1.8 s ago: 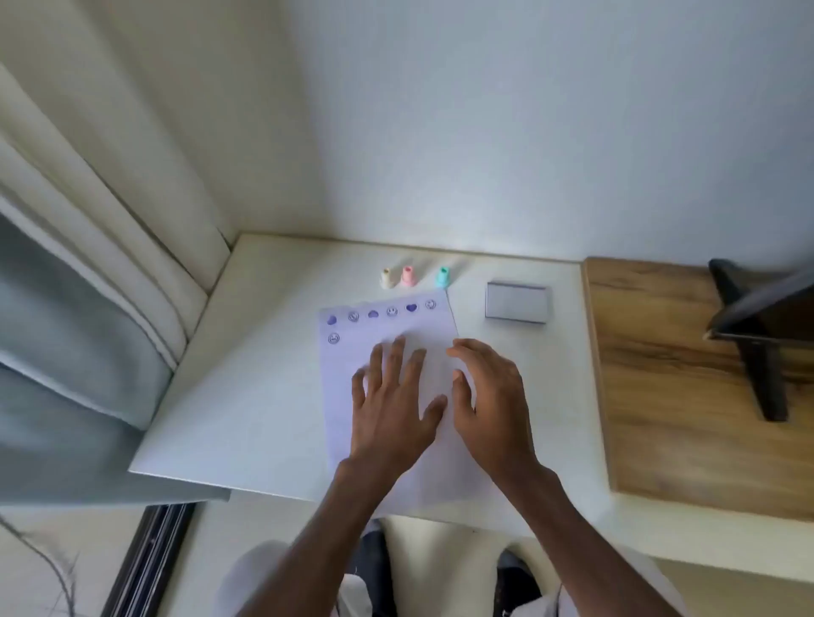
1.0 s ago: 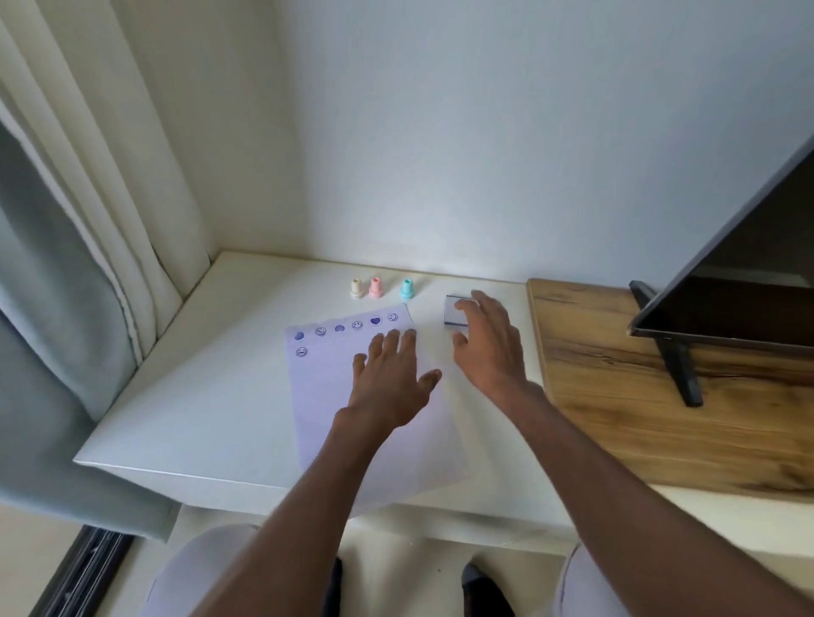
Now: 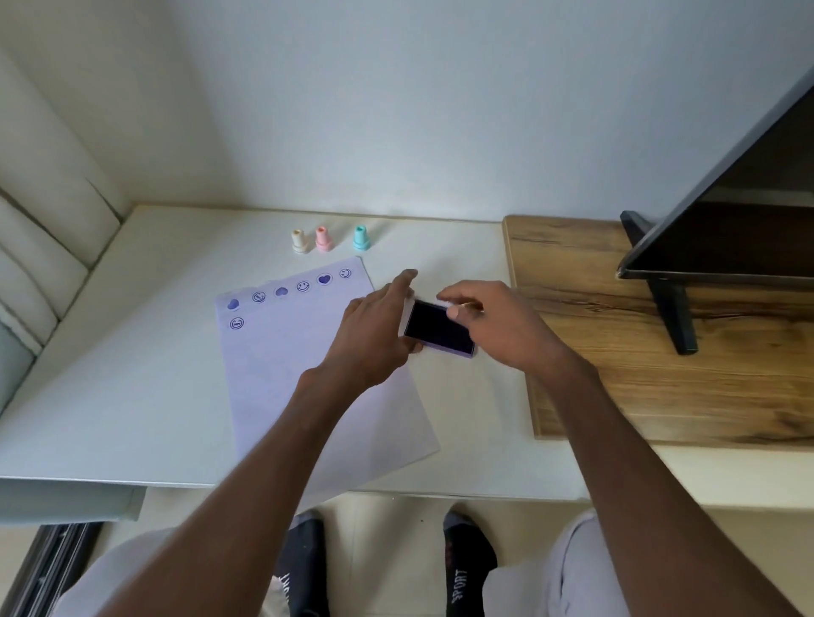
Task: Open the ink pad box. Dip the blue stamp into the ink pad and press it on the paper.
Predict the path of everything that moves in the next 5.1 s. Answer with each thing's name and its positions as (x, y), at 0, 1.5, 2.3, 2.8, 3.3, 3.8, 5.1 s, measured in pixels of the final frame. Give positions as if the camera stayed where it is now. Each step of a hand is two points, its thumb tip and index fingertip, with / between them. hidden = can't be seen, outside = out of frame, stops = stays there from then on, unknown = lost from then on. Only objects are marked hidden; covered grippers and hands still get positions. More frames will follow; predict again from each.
clear ink pad lid: (440, 302) (429, 287) stops
blue stamp: (361, 238) (366, 243) (420, 260) (449, 307) (426, 314) (430, 298) (252, 310)
stamp cap with yellow sticker: hidden hidden (407, 258) (401, 318) (399, 317) (357, 321) (217, 366)
left hand: (416, 345)/(412, 273) (367, 336)/(360, 292) (407, 265)/(402, 260) (410, 332)/(402, 314) (404, 332)/(399, 318) (357, 333)/(363, 314) (193, 359)/(211, 351)
right hand: (453, 307)/(440, 298) (382, 244)/(365, 231) (430, 257)/(423, 262) (453, 305)/(459, 287) (423, 315)/(432, 301) (430, 299)/(434, 288) (254, 313)/(250, 295)

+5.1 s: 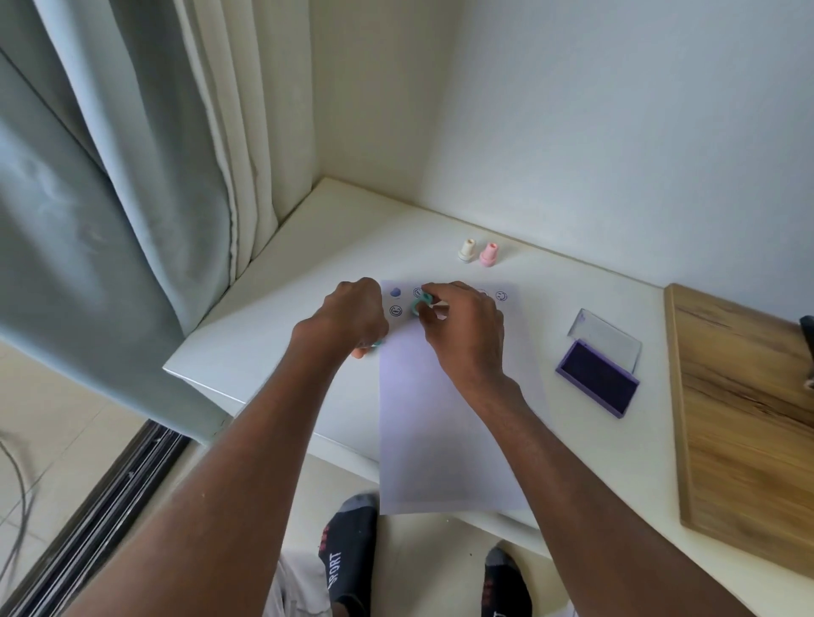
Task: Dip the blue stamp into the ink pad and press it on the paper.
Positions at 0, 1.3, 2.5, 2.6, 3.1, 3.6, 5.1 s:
blue stamp: (424, 303) (467, 267) (590, 305) (590, 308) (567, 312) (567, 315) (564, 286)
stamp cap with yellow sticker: (375, 343) (393, 273) (547, 322) (548, 315) (552, 314) hidden hidden
left hand: (361, 331)/(372, 327) (385, 275)/(389, 277) (546, 320)/(555, 313) (551, 310)/(552, 306) (549, 305)/(551, 303) (559, 308)/(559, 304) (489, 316)/(466, 283)
right hand: (425, 306)/(424, 288) (464, 272)/(468, 260) (592, 310)/(596, 296) (590, 312)/(592, 299) (570, 312)/(571, 300) (573, 313)/(571, 302) (560, 295)/(565, 264)

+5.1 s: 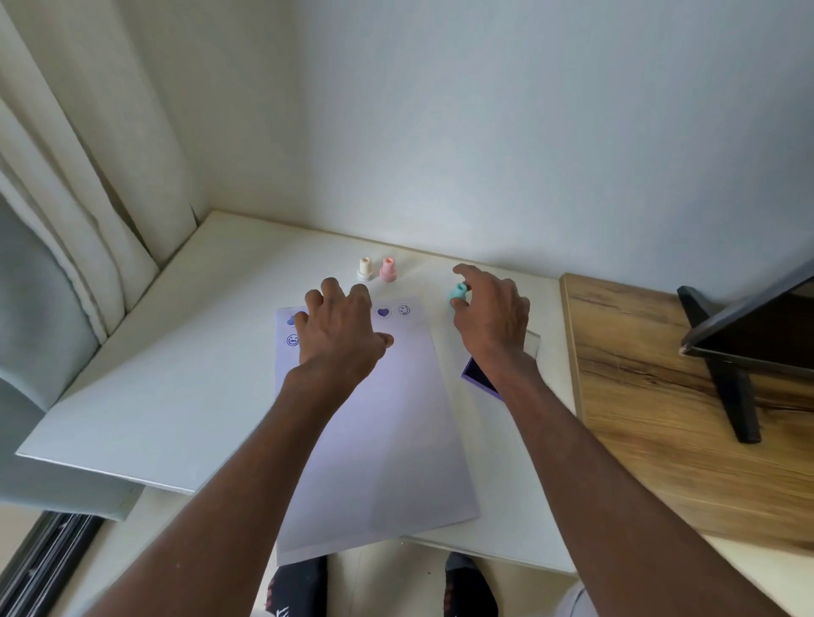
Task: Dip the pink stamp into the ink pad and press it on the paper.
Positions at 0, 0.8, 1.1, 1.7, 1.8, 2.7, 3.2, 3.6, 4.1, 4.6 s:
pink stamp: (388, 268) (394, 283) (421, 318) (432, 306) (434, 304) (497, 363) (487, 365) (491, 362) (390, 324) (351, 317)
pink stamp's cap: hidden hidden hidden (358, 297) (326, 304) (444, 376) (445, 389) hidden hidden hidden
left hand: (385, 334)/(361, 304) (354, 285)/(343, 278) (431, 319)/(423, 307) (364, 308)/(349, 302) (336, 312)/(322, 304) (458, 389)/(462, 343) (460, 406)/(465, 367) (454, 397)/(451, 376) (262, 350)/(274, 341) (295, 361)/(269, 328)
right hand: (459, 301)/(459, 270) (402, 284)/(401, 277) (430, 320)/(422, 322) (442, 309)/(432, 302) (436, 313)/(427, 308) (490, 360)/(500, 358) (484, 363)/(493, 350) (486, 364)/(492, 354) (382, 322)/(393, 312) (349, 319)/(347, 306)

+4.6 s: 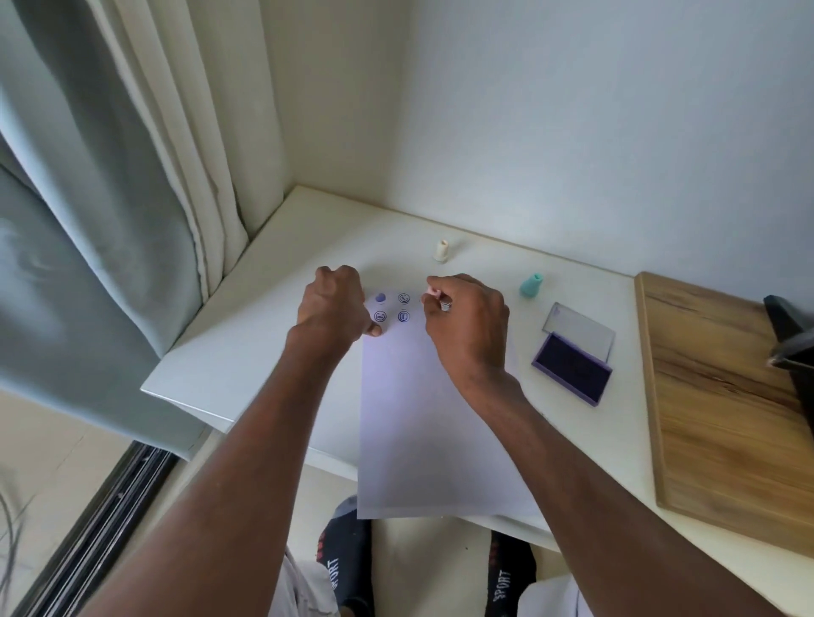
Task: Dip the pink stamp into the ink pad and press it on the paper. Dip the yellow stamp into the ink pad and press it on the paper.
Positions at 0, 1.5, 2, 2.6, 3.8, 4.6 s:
pink stamp: (435, 295) (490, 279) (553, 293) (579, 281) hidden (554, 281)
pink stamp's cap: hidden (453, 263) (547, 289) hidden hidden hidden
left hand: (376, 333)/(352, 299) (456, 272)/(456, 268) (551, 292)/(549, 286) (553, 296)/(532, 289) (446, 326)/(424, 285) (441, 328)/(407, 283)
right hand: (433, 297)/(431, 285) (501, 283)/(504, 275) (560, 298)/(565, 286) (589, 277)/(601, 275) (527, 264)/(518, 245) (456, 261)/(455, 248)

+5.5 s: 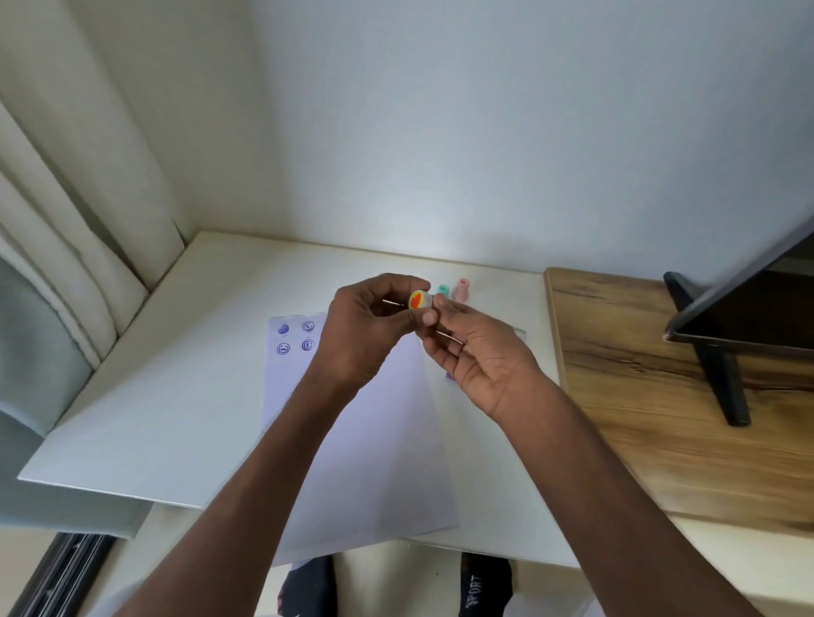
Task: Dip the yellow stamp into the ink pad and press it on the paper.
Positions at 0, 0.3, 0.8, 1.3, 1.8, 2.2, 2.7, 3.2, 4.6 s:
pale yellow stamp: (426, 302) (427, 299) (499, 360) (478, 368) (477, 368) (464, 324) (338, 329) (352, 332) (351, 331)
stamp cap with orange sticker: (416, 300) (417, 299) (437, 362) (436, 378) (438, 380) (359, 346) (267, 355) (284, 362) (299, 321)
left hand: (428, 315)/(421, 290) (423, 315)/(420, 290) (443, 381)/(441, 359) (441, 397)/(438, 374) (445, 397)/(441, 372) (360, 365)/(356, 350) (280, 368)/(260, 354) (293, 376)/(274, 358) (310, 336)/(296, 325)
right hand: (433, 303)/(427, 304) (436, 302)/(432, 302) (501, 367)/(504, 345) (472, 370)/(479, 351) (474, 370)/(481, 347) (468, 320)/(471, 315) (344, 324)/(346, 316) (352, 331)/(351, 326) (358, 334)/(359, 333)

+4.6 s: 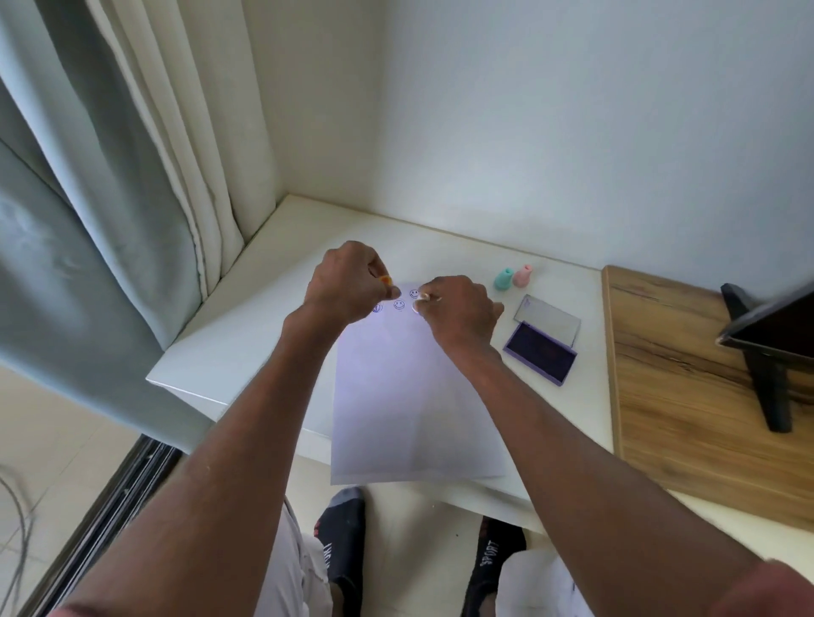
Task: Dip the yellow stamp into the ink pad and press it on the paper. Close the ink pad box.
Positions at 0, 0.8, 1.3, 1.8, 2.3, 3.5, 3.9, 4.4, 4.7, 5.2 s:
purple ink pad: (541, 352) (541, 352) (541, 352) (541, 352) (541, 352) (541, 352) (541, 352) (563, 358) (559, 363) (536, 354)
clear ink pad lid: (547, 319) (547, 319) (547, 319) (547, 319) (547, 319) (547, 319) (547, 319) (560, 320) (560, 317) (569, 310)
pale yellow stamp: (424, 298) (527, 277) (505, 275) (500, 287) (497, 290) (482, 262) stops
stamp cap with orange sticker: (385, 281) (480, 255) (493, 272) (493, 284) hidden hidden hidden hidden hidden hidden
left hand: (394, 295)/(382, 284) (485, 263)/(487, 251) (497, 280)/(494, 272) (494, 286)/(492, 282) (494, 284)/(489, 289) (464, 334)/(453, 297) (545, 365)/(546, 313) (536, 373)/(540, 334) (538, 378)/(535, 336) (523, 281)/(519, 316)
right hand: (431, 301)/(430, 301) (528, 283)/(523, 275) (510, 282)/(516, 272) (501, 295)/(507, 281) (507, 292)/(506, 280) (496, 248)/(499, 230) (599, 334)/(605, 310) (576, 341)/(572, 315) (579, 340)/(576, 307) (587, 331)/(585, 314)

